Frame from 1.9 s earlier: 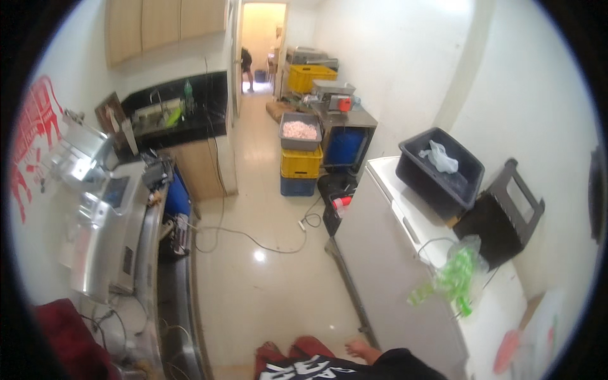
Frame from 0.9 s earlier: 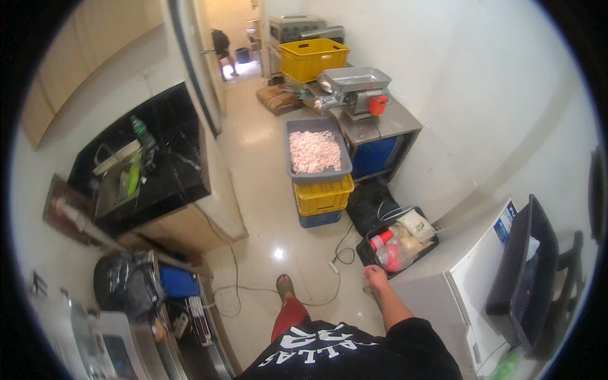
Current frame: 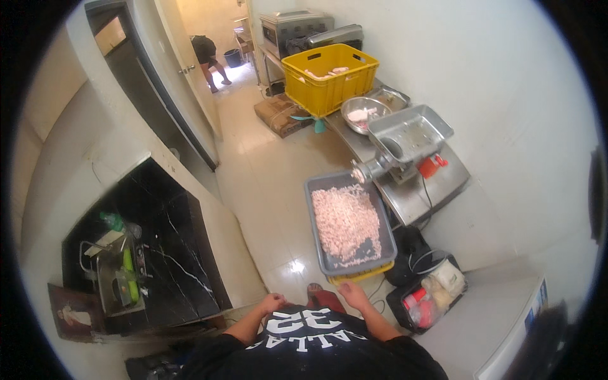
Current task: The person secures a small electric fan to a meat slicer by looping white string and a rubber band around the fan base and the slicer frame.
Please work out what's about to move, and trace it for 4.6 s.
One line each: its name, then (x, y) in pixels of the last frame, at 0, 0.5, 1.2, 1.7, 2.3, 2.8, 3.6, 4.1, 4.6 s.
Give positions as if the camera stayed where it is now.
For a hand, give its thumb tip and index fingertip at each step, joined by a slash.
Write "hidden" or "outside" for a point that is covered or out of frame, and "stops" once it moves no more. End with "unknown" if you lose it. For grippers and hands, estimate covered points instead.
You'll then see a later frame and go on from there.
small white clip fan with turquoise blades: (313, 122) (313, 122) (313, 122) (313, 122) (313, 122) (332, 118) (347, 112) (341, 114) (297, 122)
yellow plastic crate of meat pieces: (329, 78) (329, 78) (334, 66) (337, 58) (359, 51) (356, 56) stops
left hand: (285, 298)/(285, 300) (252, 241)/(253, 243) (234, 166)/(236, 170) (234, 141)/(234, 142) (240, 106)/(241, 109) (252, 104)/(252, 107) (237, 122)/(237, 126) (250, 114)/(252, 117) (293, 57)/(295, 62)
right hand: (339, 289)/(343, 285) (288, 151)/(294, 141) (302, 70)/(306, 62) (312, 56)/(317, 53) (339, 52)/(343, 48) (317, 70)/(325, 78) (319, 83)/(318, 87) (308, 83)/(310, 87) (270, 87)/(272, 92)

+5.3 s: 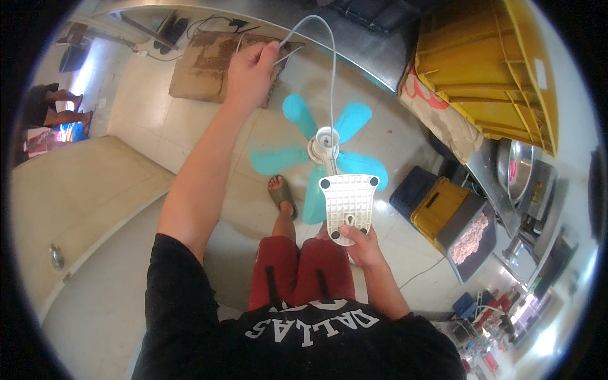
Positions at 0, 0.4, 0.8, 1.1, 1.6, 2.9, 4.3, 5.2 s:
small white clip fan with turquoise blades: (328, 157) (352, 184) (394, 188) (441, 225) (460, 282) (485, 336) (497, 329) (505, 318)
left hand: (275, 48)/(270, 67) (314, 152)/(304, 158) (303, 193)/(294, 194) (283, 193)/(279, 190) (371, 175)/(360, 170) (463, 316)/(460, 314) (498, 322)/(492, 323) (501, 326)/(502, 325)
right hand: (343, 229)/(335, 213) (368, 234)/(359, 225) (409, 241)/(399, 232) (443, 282)/(434, 272) (450, 324)/(448, 313) (471, 356)/(476, 348) (488, 337)/(489, 333) (496, 322)/(493, 329)

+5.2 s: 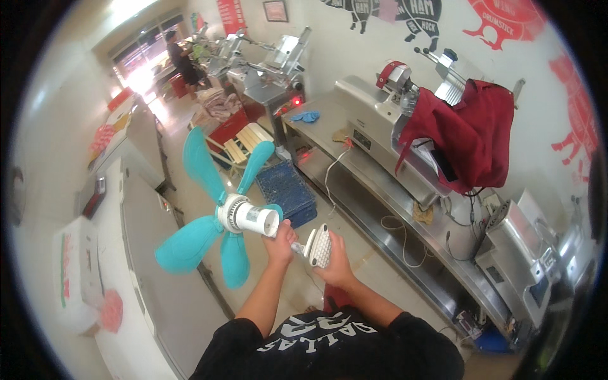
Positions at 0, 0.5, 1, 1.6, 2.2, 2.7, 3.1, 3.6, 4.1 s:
small white clip fan with turquoise blades: (249, 219) (259, 154) (289, 146) (298, 154) (298, 151) (301, 141) (300, 139) (298, 136) (307, 130)
white string: (329, 178) (329, 178) (329, 178) (329, 178) (329, 178) (334, 169) (336, 171) (336, 168) (343, 151)
left hand: (288, 220)/(282, 226) (289, 149)/(284, 152) (313, 148)/(310, 151) (322, 148)/(320, 153) (323, 153)/(320, 155) (323, 149)/(320, 151) (323, 147)/(320, 147) (324, 147)/(321, 147) (326, 141)/(323, 141)
right hand: (318, 263)/(331, 230) (310, 191)/(301, 180) (308, 169)/(320, 171) (320, 171)/(323, 173) (323, 176)/(331, 178) (317, 183)/(317, 183) (304, 178)/(303, 176) (346, 168)/(345, 168) (355, 157)/(355, 156)

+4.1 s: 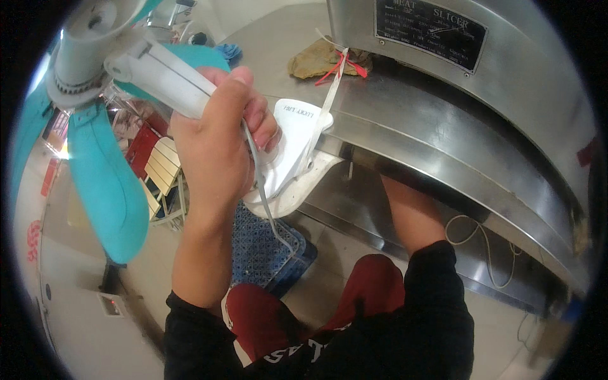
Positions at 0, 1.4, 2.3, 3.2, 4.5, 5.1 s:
small white clip fan with turquoise blades: (109, 62) (91, 99) (125, 125) (80, 127) (110, 57) (94, 70)
white string: (323, 119) (353, 183) (360, 180) (319, 195) (293, 208) (340, 222)
left hand: (241, 72)/(233, 84) (264, 106)/(270, 120) (275, 71)/(288, 104) (273, 135)/(283, 143) (301, 128)/(285, 123) (296, 124)/(290, 129)
right hand: (358, 123)/(356, 123) (355, 175)/(361, 197) (371, 179)/(373, 207) (293, 256)/(310, 266) (256, 271)/(277, 279) (341, 288)/(357, 295)

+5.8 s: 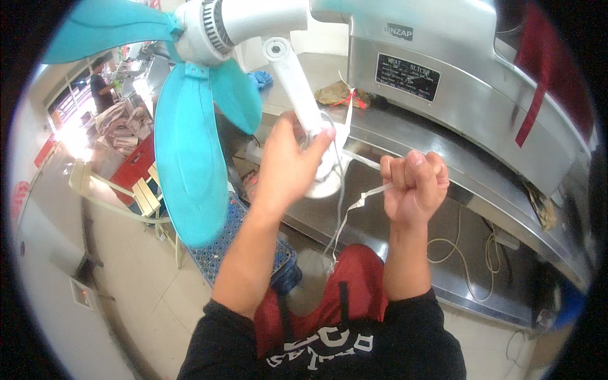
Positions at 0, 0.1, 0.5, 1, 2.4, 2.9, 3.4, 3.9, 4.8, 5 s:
small white clip fan with turquoise blades: (237, 33) (246, 34) (237, 29) (239, 33) (271, 24) stops
white string: (369, 163) (372, 164) (368, 165) (380, 170) (303, 109) (346, 105) (348, 102) (344, 104) stops
left hand: (330, 129)/(311, 122) (339, 147)/(318, 131) (313, 131)/(300, 125) (315, 127)/(305, 122) (301, 103)/(309, 108) (328, 95)/(326, 105) (338, 96)/(336, 95) (321, 87)/(313, 91) (331, 82)/(322, 85) (334, 82)/(327, 85)
right hand: (415, 154)/(428, 185) (418, 154)/(430, 186) (402, 162)/(417, 193) (429, 170)/(438, 199) (305, 103)/(315, 91) (353, 88)/(340, 75) (370, 105)/(371, 106) (377, 106)/(375, 104) (358, 98)/(357, 89) (358, 96)/(353, 85)

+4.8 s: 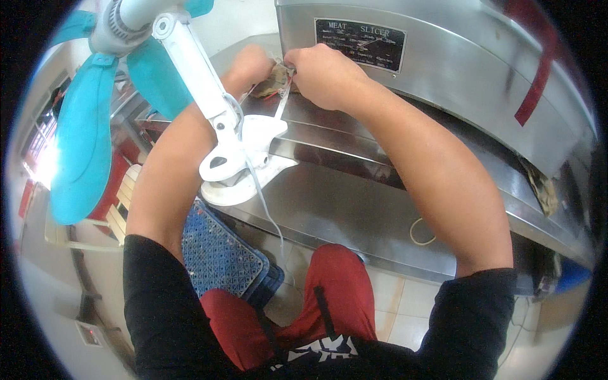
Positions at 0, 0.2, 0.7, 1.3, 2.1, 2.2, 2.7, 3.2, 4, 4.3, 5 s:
left hand: (271, 63)/(261, 68) (273, 62)/(267, 67) (275, 43)/(273, 46) (264, 49)/(260, 55) (278, 67)/(274, 61) (289, 63)/(288, 66) (287, 72)/(291, 78) (261, 75)/(249, 68) (273, 83)/(270, 88) (277, 79)/(273, 87) (283, 71)/(287, 77)
right hand: (298, 78)/(297, 67) (298, 75)/(291, 62) (284, 57)/(282, 50) (292, 55)/(292, 55) (321, 96)/(317, 94) (320, 94)/(318, 93) (323, 90)/(322, 89) (306, 87)/(308, 89) (317, 102)/(332, 104) (298, 94)/(314, 100) (269, 61)/(274, 63)

